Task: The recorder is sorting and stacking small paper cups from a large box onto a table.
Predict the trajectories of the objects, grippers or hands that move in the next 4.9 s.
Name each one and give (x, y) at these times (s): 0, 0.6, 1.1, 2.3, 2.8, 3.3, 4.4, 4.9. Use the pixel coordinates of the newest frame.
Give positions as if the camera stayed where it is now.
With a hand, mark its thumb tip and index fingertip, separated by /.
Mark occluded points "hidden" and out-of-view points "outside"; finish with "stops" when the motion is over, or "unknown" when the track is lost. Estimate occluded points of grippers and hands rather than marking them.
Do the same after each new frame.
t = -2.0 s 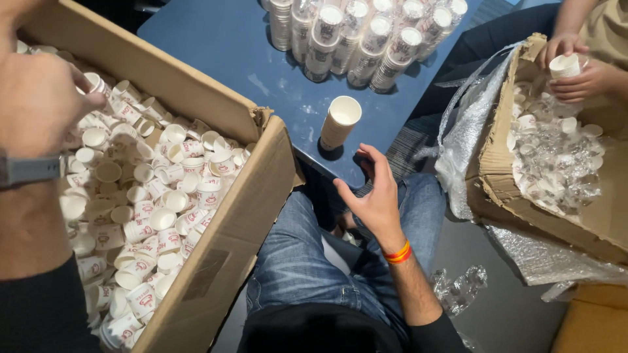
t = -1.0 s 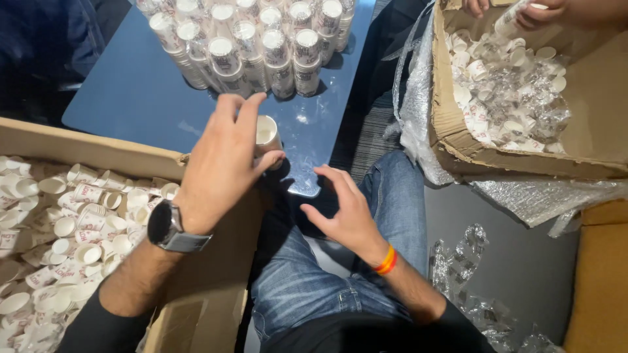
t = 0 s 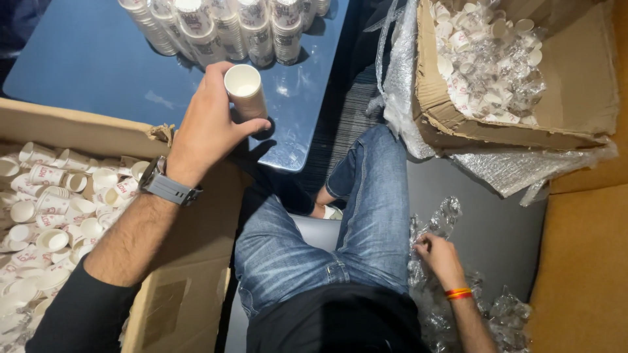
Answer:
tall stack of paper cups: (249, 101) (224, 107) stops
white paper cup: (242, 82) (215, 90) stops
clear plastic sleeve: hidden hidden hidden (3, 337) (193, 252) (310, 182) (309, 185) (323, 250)
left hand: (267, 122)/(234, 73) (91, 231)/(90, 217) (36, 250)/(4, 226) outside (152, 259)/(151, 240) (255, 144)/(251, 144) (255, 147)/(255, 149) (297, 265)/(291, 247)
right hand: (414, 249)/(420, 242) (430, 218)/(447, 205) (370, 217)/(378, 204) (361, 218)/(367, 201) (328, 227)/(338, 187) (389, 207)/(348, 161) (359, 221)/(362, 215) (359, 301)/(344, 300)

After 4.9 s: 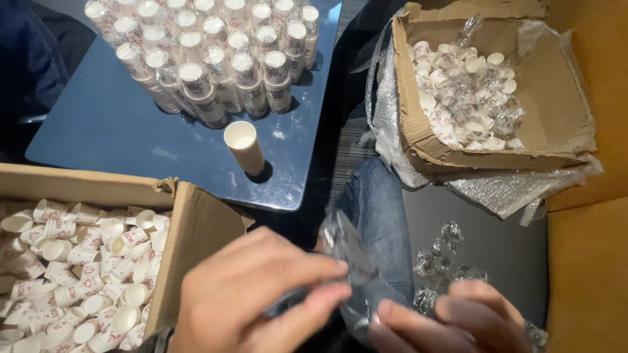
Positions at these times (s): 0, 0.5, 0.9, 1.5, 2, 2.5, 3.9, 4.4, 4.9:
tall stack of paper cups: (246, 150) (246, 150) (246, 150) (321, 143) (381, 178) (361, 205) (367, 206) (353, 228) (358, 208)
white paper cup: (240, 136) (240, 136) (240, 136) (332, 126) (423, 172) (403, 214) (418, 215) (384, 253) (387, 231)
clear plastic sleeve: (355, 270) (345, 276) (325, 251) (311, 238) (314, 219) (307, 212) (303, 220) (298, 223) (298, 210)
left hand: (335, 285)/(328, 269) (331, 331)/(345, 316) (307, 241)/(310, 234) (302, 227)/(302, 217) (301, 202)/(310, 190) (317, 224)/(310, 184) (314, 231)/(301, 198) (312, 229)/(303, 191) (306, 219)/(302, 174)
right hand: (390, 317)/(378, 318) (383, 345)/(371, 326) (280, 179)/(299, 109) (301, 174)/(310, 136) (343, 207)/(364, 158) (320, 225)/(347, 177) (330, 219)/(364, 175) (314, 231)/(345, 193) (318, 212)/(347, 174)

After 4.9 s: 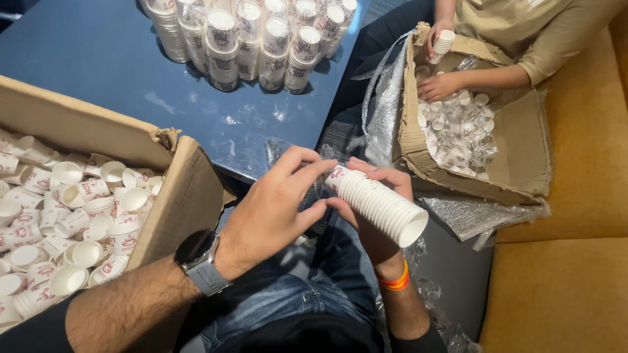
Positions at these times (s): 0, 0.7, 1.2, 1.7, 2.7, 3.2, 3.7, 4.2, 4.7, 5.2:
tall stack of paper cups: (377, 204) (392, 186) (378, 178) (346, 215) (321, 189) (306, 198) (304, 188) (297, 202) (302, 209) (297, 204)
white paper cup: (411, 228) (447, 183) (419, 144) (370, 171) (333, 174) (323, 177) hidden hidden hidden hidden
clear plastic sleeve: (319, 196) (296, 228) (316, 238) (322, 245) (318, 189) (304, 198) (303, 184) (298, 199) (302, 206) (296, 204)
left hand: (324, 207)/(333, 160) (321, 186)/(326, 197) (333, 190)/(353, 187) (331, 202)/(348, 198) (306, 173)/(308, 169) (310, 168)/(306, 157) (314, 165)/(299, 146) (309, 174)/(313, 169) (318, 180)/(315, 161) (307, 173)/(314, 164)
right hand: (328, 203)/(369, 171) (355, 202)/(379, 166) (373, 213)/(363, 148) (377, 185)/(350, 157) (347, 201)/(350, 187) (343, 188)/(349, 173) (329, 170)/(342, 156) (318, 182)/(317, 152) (322, 175)/(321, 163) (319, 175)/(317, 163)

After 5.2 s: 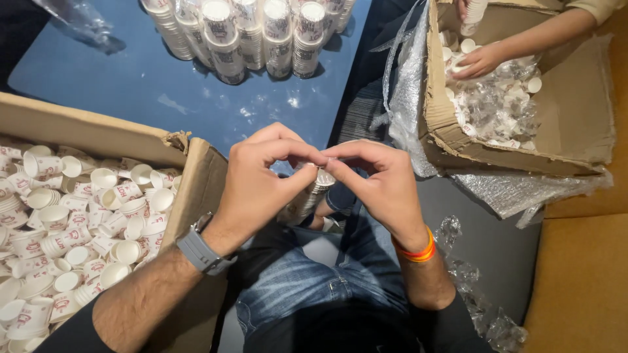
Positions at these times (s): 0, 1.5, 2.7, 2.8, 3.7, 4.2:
tall stack of paper cups: (307, 197) (262, 90) (257, 61) stops
clear plastic sleeve: (307, 197) (262, 90) (257, 61) stops
left hand: (313, 164)/(320, 154) (280, 100)/(254, 90) (268, 66)/(227, 49) (269, 70)/(232, 51) (280, 128)/(261, 101) (282, 122)/(256, 111)
right hand: (329, 164)/(327, 152) (292, 131)/(307, 106) (296, 135)/(303, 123) (296, 135)/(302, 123) (294, 136)/(300, 130) (295, 136)/(300, 131)

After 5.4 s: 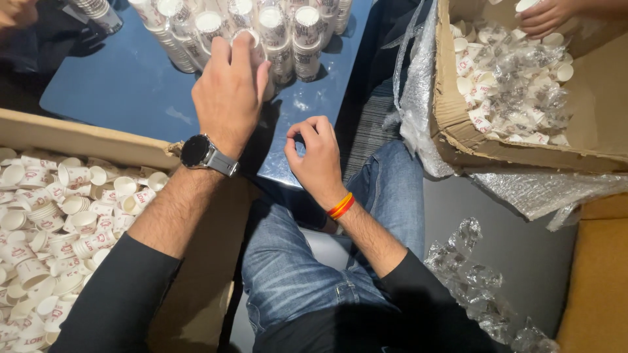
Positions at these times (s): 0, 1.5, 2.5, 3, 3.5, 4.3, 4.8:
tall stack of paper cups: (255, 65) (237, 86) stops
clear plastic sleeve: (255, 65) (237, 86) stops
short stack of paper cups: hidden hidden (74, 249) (190, 186) (239, 174) stops
white paper cup: hidden hidden hidden hidden (290, 174) (287, 159) (265, 162)
left hand: (267, 66)/(246, 38) (71, 268)/(48, 263) (85, 260)/(62, 251) (212, 213)/(192, 144) (259, 186)/(253, 154) (259, 191)/(246, 164) (262, 186)/(247, 158)
right hand: (291, 140)/(294, 136) (467, 231)/(470, 210) (382, 279)/(384, 259) (297, 224)/(301, 193) (291, 195)/(296, 160) (281, 175)/(287, 136) (268, 205)/(284, 144)

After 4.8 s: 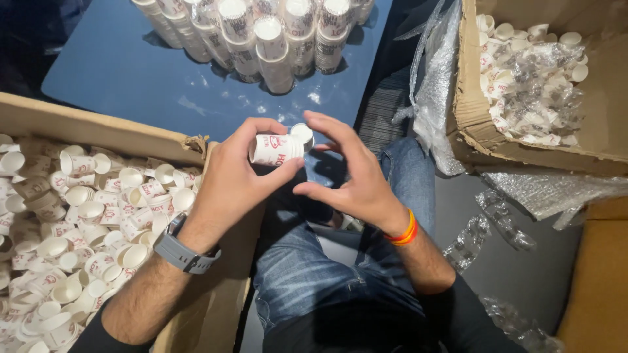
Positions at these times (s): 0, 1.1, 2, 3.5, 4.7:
short stack of paper cups: (277, 150) (266, 141) (272, 147) (272, 135) (302, 139)
left hand: (297, 162)/(281, 132) (290, 149)/(267, 123) (301, 158)/(279, 132) (294, 143)/(273, 120) (308, 157)/(299, 126)
right hand: (303, 182)/(325, 116) (305, 163)/(312, 132) (303, 153)/(312, 132) (296, 152)/(300, 131) (300, 160)/(315, 119)

